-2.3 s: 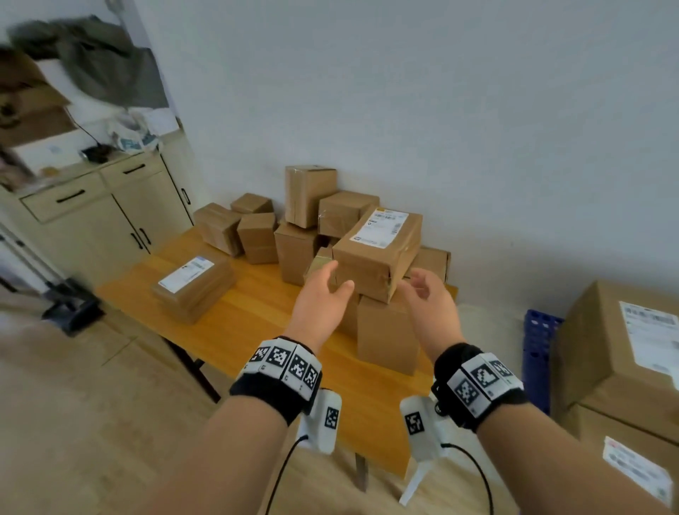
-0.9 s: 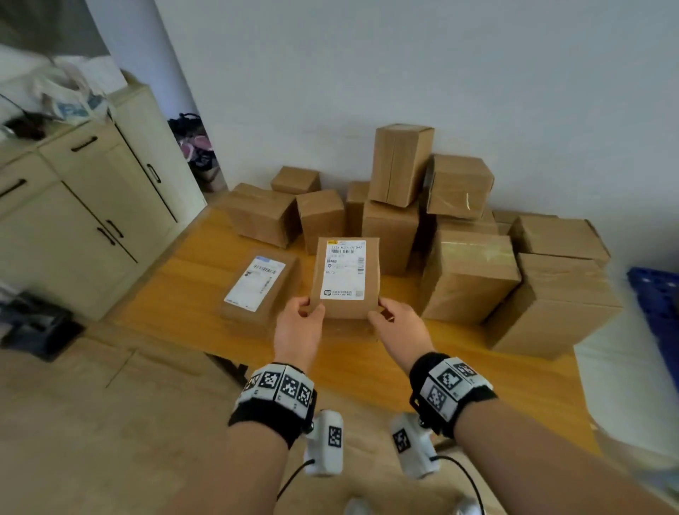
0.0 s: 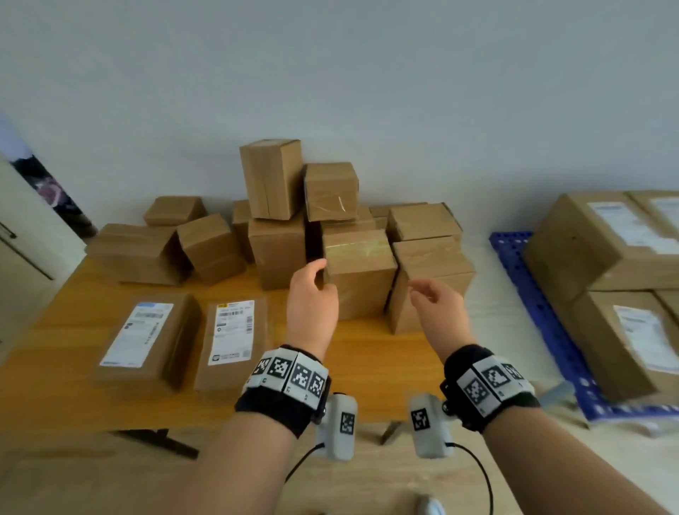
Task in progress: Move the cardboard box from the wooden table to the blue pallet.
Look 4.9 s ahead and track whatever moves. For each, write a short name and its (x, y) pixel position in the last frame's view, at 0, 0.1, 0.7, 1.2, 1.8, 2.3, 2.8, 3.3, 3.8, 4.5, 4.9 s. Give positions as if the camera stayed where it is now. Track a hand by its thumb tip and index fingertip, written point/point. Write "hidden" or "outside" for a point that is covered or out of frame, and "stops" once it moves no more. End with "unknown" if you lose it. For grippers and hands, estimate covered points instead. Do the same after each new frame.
cardboard box with yellow-marked label: (430, 278) (430, 278) (439, 293) (440, 342) (451, 352) (563, 309) outside outside outside (676, 310) (676, 310)
left hand: (326, 282)/(324, 253) (364, 276)/(359, 249) (425, 280)/(407, 278) (442, 347)/(419, 353) (455, 369)/(435, 366) (579, 333)/(543, 326) outside outside/(675, 322) outside (654, 305)/(603, 291) (495, 264)/(464, 254)
right hand: (416, 290)/(409, 279) (450, 280)/(448, 266) (492, 273)/(479, 283) (489, 324)/(479, 345) (489, 365)/(489, 358) (627, 332)/(622, 320) outside outside outside outside (577, 258)/(564, 242)

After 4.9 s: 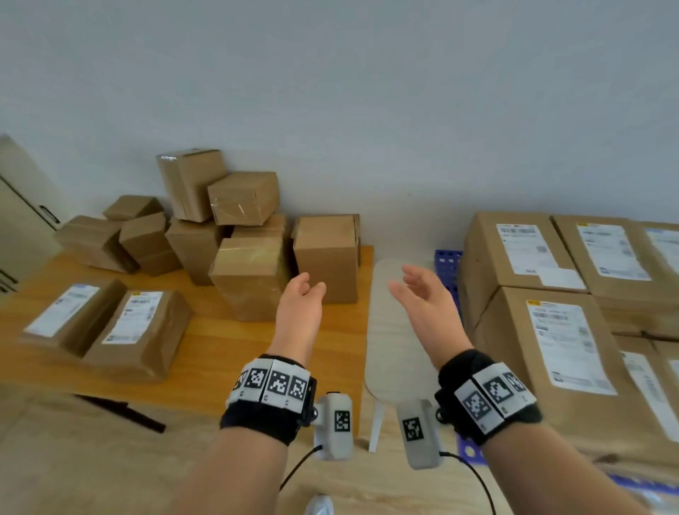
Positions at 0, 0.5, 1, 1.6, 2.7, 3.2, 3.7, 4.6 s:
cardboard box with wrinkled white label: (327, 256) (328, 252) (336, 273) (336, 335) (492, 230) outside outside outside
left hand: (319, 279)/(306, 267) (305, 246)/(294, 234) (299, 265)/(293, 264) (308, 317)/(301, 336) (459, 244)/(448, 225) outside outside outside/(626, 349)
right hand: (392, 280)/(401, 263) (347, 255)/(360, 236) (363, 259)/(363, 270) (364, 326)/(361, 338) (524, 265)/(556, 246) outside outside outside

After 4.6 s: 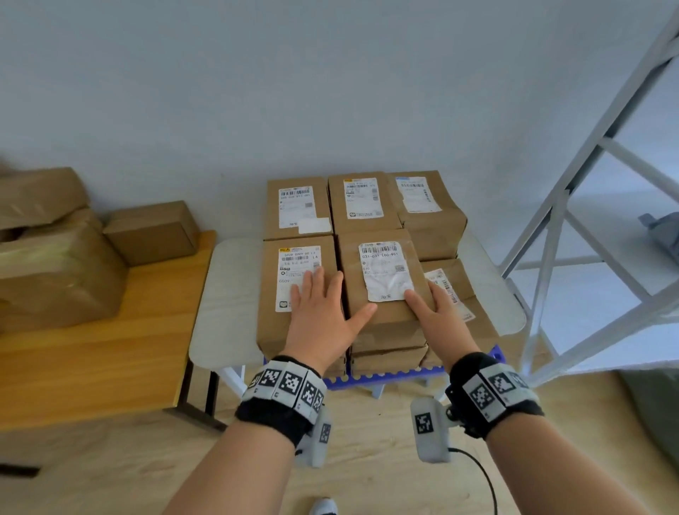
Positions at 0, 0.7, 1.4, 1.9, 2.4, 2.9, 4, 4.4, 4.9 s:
cardboard box with yellowish tape: (58, 278) (58, 278) (58, 278) (58, 278) (58, 278) (64, 280) (97, 339) (92, 321) (106, 244)
left hand: (372, 304)/(338, 270) (373, 304)/(355, 270) (168, 293)/(151, 271) outside outside outside (9, 372)/(22, 362) outside outside
right hand: (405, 288)/(416, 279) (399, 288)/(420, 273) (249, 276)/(252, 241) (15, 325)/(42, 289) (19, 285)/(48, 263) (33, 276)/(50, 260) (69, 347)/(73, 337) (58, 351)/(71, 320) (42, 327)/(36, 283)

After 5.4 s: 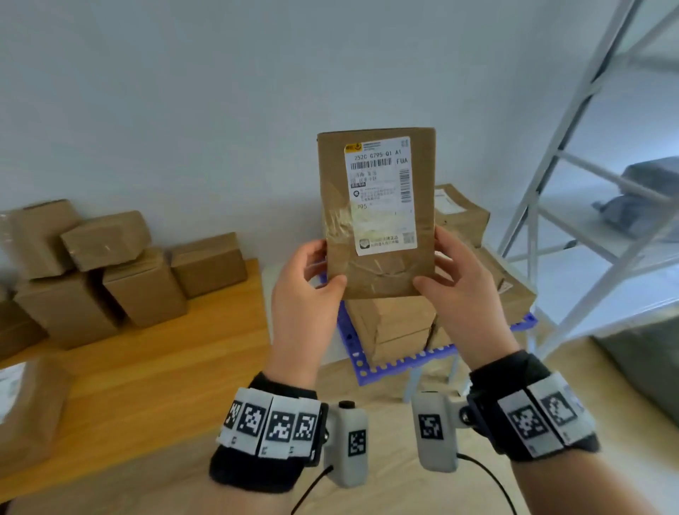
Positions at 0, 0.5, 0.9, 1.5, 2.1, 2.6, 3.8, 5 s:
cardboard box with yellowish tape: (378, 212) (570, 223) (587, 224) (531, 240) (516, 246) (513, 246) (512, 248) (534, 244)
left hand: (345, 273)/(328, 238) (553, 280)/(526, 242) (572, 261)/(554, 234) (523, 254)/(502, 248) (502, 253)/(475, 240) (501, 257)/(463, 241) (408, 280)/(380, 273) (320, 338)/(286, 324)
right hand: (419, 278)/(426, 222) (636, 287)/(628, 234) (641, 266)/(627, 228) (569, 260)/(555, 240) (543, 259)/(529, 248) (534, 257)/(524, 248) (518, 264)/(517, 242) (392, 275)/(378, 257)

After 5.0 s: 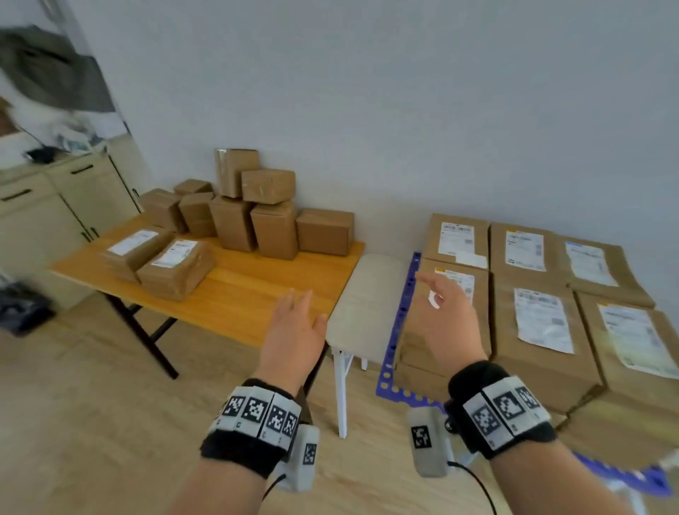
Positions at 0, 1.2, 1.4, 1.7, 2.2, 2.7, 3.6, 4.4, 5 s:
cardboard box with red-marked label: (275, 228) (275, 228) (275, 228) (275, 228) (273, 237) (263, 279) (296, 269) (420, 232) (468, 226)
left hand: (325, 311)/(311, 287) (232, 228)/(228, 220) (243, 220)/(241, 210) (254, 215)/(251, 206) (237, 220)/(240, 221) (230, 252)/(233, 267) (253, 247)/(257, 251) (369, 202)/(380, 210) (436, 198)/(435, 205)
right hand: (420, 294)/(418, 271) (265, 226)/(275, 217) (269, 222)/(285, 214) (268, 219)/(289, 211) (270, 227)/(278, 231) (267, 260)/(261, 281) (275, 257)/(291, 266) (410, 218)/(420, 227) (475, 204)/(480, 212)

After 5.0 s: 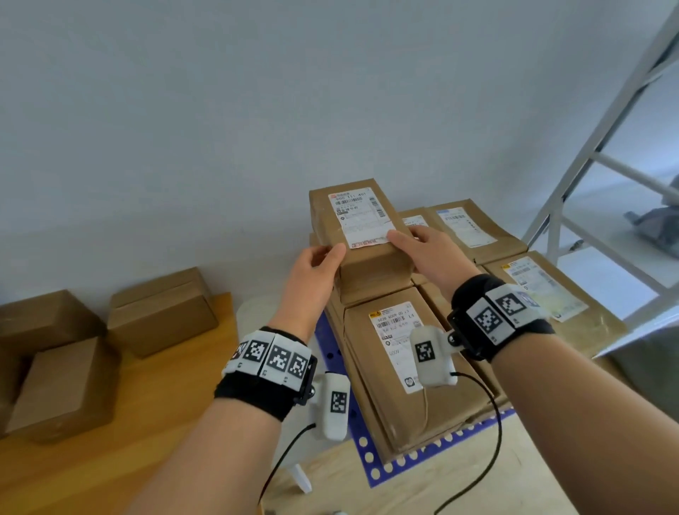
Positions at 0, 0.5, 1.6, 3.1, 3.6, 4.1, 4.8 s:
taped cardboard box with red-marked label: (162, 311) (162, 311) (162, 311) (161, 310) (178, 351) (187, 361) (173, 403)
left hand: (342, 241)/(334, 243) (354, 240)/(344, 247) (288, 250)/(260, 243) (109, 331)/(103, 326) (103, 367)/(123, 388) (142, 374)/(122, 352) (137, 411)/(135, 423)
right hand: (389, 230)/(389, 232) (387, 233)/(388, 239) (359, 199)/(364, 172) (175, 311)/(188, 299) (219, 359)/(224, 356) (216, 341)/(228, 319) (173, 400)/(198, 390)

